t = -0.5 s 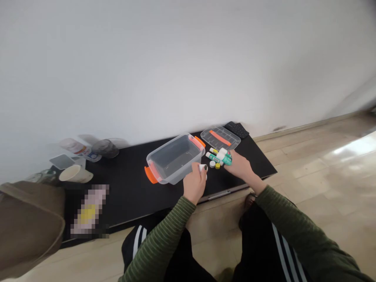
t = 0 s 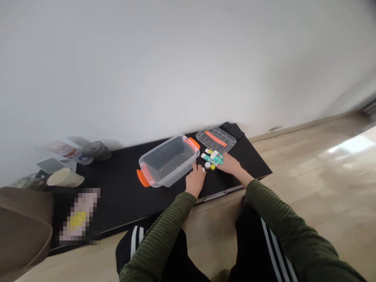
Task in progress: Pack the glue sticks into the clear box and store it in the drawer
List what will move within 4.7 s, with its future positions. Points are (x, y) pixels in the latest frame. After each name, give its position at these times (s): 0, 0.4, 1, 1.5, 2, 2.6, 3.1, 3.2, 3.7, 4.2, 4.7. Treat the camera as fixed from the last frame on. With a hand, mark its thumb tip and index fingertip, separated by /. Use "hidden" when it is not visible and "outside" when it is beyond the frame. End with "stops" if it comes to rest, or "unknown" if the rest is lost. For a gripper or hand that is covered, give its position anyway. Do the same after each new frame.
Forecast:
green glue stick: (207, 157) (209, 159) (212, 161) (215, 164) (214, 163) (214, 163) (214, 163) (214, 162) (215, 162) (206, 172) (206, 174)
green glue stick: (219, 157) (214, 161) (210, 166) (209, 165) stops
green glue stick: (217, 160) (206, 163) (199, 168) stops
white glue cap: (203, 170) (202, 173) (201, 178) (201, 180) (199, 181) (199, 181) (200, 180) (201, 180) (196, 170) (190, 168) (193, 170)
left hand: (205, 173)/(200, 170) (204, 174)/(200, 164) (204, 181)/(198, 166) (203, 184)/(198, 167) (203, 193)/(196, 219) (190, 169)/(193, 194) (203, 183)/(199, 179) (203, 183)/(199, 179) (198, 171)/(198, 171) (192, 169)/(193, 168) (194, 171)/(196, 170)
right hand: (217, 166)/(222, 157) (214, 170)/(218, 161) (214, 177)/(217, 168) (213, 178)/(211, 176) (218, 212)/(218, 209) (218, 157)/(220, 179) (218, 167)/(219, 164) (218, 166)/(219, 164) (220, 167)/(219, 162) (214, 176)/(210, 170) (214, 178)/(208, 171)

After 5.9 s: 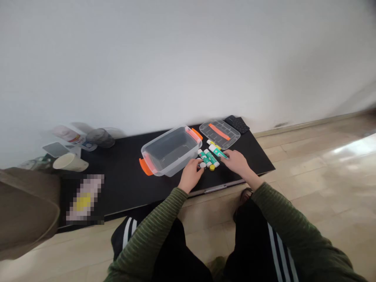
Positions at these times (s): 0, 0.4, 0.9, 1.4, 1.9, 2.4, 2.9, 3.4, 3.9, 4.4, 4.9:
green glue stick: (211, 158) (211, 158) (211, 158) (209, 156) (213, 152) (210, 161) (211, 164) (210, 166) (211, 159) (212, 154) (210, 158)
white glue cap: (203, 164) (203, 164) (202, 167) (211, 179) (209, 173) (195, 159) (199, 162) (199, 161) (202, 156) (206, 151) (205, 151)
left hand: (203, 168)/(204, 162) (203, 170)/(203, 165) (202, 171)/(201, 167) (211, 184)/(211, 180) (212, 177)/(209, 174) (194, 160)/(196, 157) (198, 162)/(199, 160) (200, 162)/(202, 160) (203, 159)/(201, 155) (211, 170)/(211, 167) (212, 172)/(212, 169)
right hand: (222, 158)/(222, 155) (218, 157)/(220, 156) (215, 157)/(215, 157) (211, 161)/(214, 161) (215, 157)/(219, 155) (214, 166)/(213, 162) (215, 167)/(211, 162) (214, 169)/(211, 165) (216, 163)/(215, 162) (214, 158)/(215, 155) (218, 149)/(217, 149)

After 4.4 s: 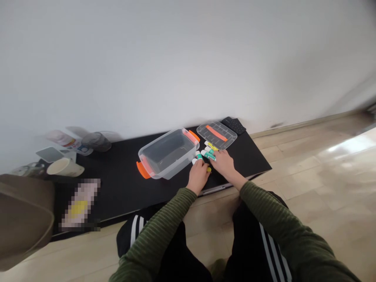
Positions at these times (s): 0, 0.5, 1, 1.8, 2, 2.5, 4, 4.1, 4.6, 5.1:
yellow glue stick: (212, 146) (212, 147) (212, 148) (209, 150) (208, 151) (207, 160) (219, 150) stops
yellow glue cap: (209, 170) (210, 170) (205, 165) (194, 159) (190, 157) (198, 159) (215, 146) stops
left hand: (209, 172)/(209, 169) (210, 173)/(210, 171) (206, 169)/(205, 166) (193, 159)/(194, 158) (190, 157)/(192, 156) (195, 159)/(195, 159) (195, 167)/(199, 161) (196, 167)/(199, 162) (194, 169)/(196, 166) (191, 170)/(191, 164)
right hand: (211, 160)/(213, 157) (216, 151)/(214, 150) (214, 150)/(215, 152) unknown

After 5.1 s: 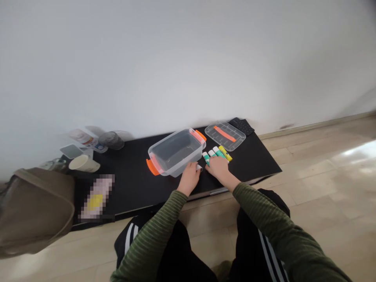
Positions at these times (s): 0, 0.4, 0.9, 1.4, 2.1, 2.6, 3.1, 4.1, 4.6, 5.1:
clear plastic box with orange latches: (176, 152) (176, 152) (176, 152) (176, 152) (176, 152) (179, 154) (187, 162) (190, 161) (185, 162) (185, 162)
green glue stick: (207, 159) (213, 159) (213, 167) (213, 167) (211, 161) (210, 155) (182, 163) (177, 180) stops
white glue cap: (199, 167) (198, 164) (202, 165) (202, 164) (204, 152) (204, 144) (174, 157) (173, 174) stops
left hand: (199, 169)/(199, 164) (197, 163)/(198, 164) (200, 163)/(201, 162) (201, 163)/(202, 160) (165, 152)/(163, 143) (159, 161)/(152, 148) (165, 170)/(157, 160) (168, 170)/(162, 160) (163, 171)/(156, 162) (162, 172)/(155, 161)
right hand: (207, 164)/(211, 162) (216, 165)/(217, 161) (218, 172)/(214, 166) (217, 171)/(212, 166) (213, 165)/(211, 169) (213, 157)/(211, 161) (187, 167)/(190, 164) (185, 166)/(186, 165) (225, 151)/(223, 151) (217, 163)/(218, 160)

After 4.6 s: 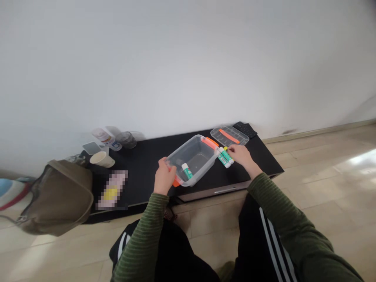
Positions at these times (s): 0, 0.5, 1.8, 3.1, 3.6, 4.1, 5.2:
green glue stick: (227, 156) (227, 156) (227, 156) (227, 156) (227, 161) (225, 162) (196, 166)
green glue stick: (223, 159) (219, 158) (193, 157) (193, 171) stops
white glue cap: hidden (216, 154) (189, 151) (188, 166) stops
right hand: (229, 151)/(227, 151) (221, 163)/(222, 160) (197, 164)/(197, 159) (223, 141)/(221, 138) (224, 156)/(226, 156) (219, 157)/(223, 158) (199, 168)/(202, 165)

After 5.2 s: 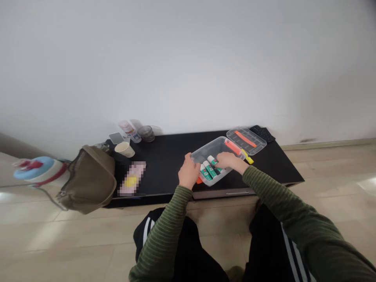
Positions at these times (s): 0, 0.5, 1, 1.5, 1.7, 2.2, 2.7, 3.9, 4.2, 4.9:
clear plastic box with orange latches: (215, 160) (216, 160) (216, 159) (217, 160) (217, 160) (217, 160) (218, 160) (219, 160) (222, 160) (223, 160)
yellow glue stick: (247, 157) (247, 157) (247, 157) (247, 156) (247, 155) (245, 156) (238, 143) (228, 162) (232, 162) (232, 162)
yellow glue cap: (243, 152) (243, 152) (243, 152) (243, 151) (243, 151) (239, 145) (234, 137) (224, 158) (229, 158) (229, 158)
left hand: (196, 164)/(190, 154) (196, 164)/(191, 154) (196, 164)/(191, 154) (196, 163)/(191, 153) (196, 163)/(191, 153) (196, 163)/(191, 152) (198, 163)/(193, 152) (199, 163)/(195, 152) (199, 162)/(196, 151) (200, 158)/(199, 147)
right hand: (215, 167)/(218, 164) (221, 170)/(219, 169) (218, 161)/(214, 161) (248, 154)/(246, 152) (248, 159)/(248, 156) (245, 161)/(247, 159) (240, 151)/(238, 143) (228, 153)/(224, 152) (248, 147)/(245, 144) (252, 148)/(250, 148)

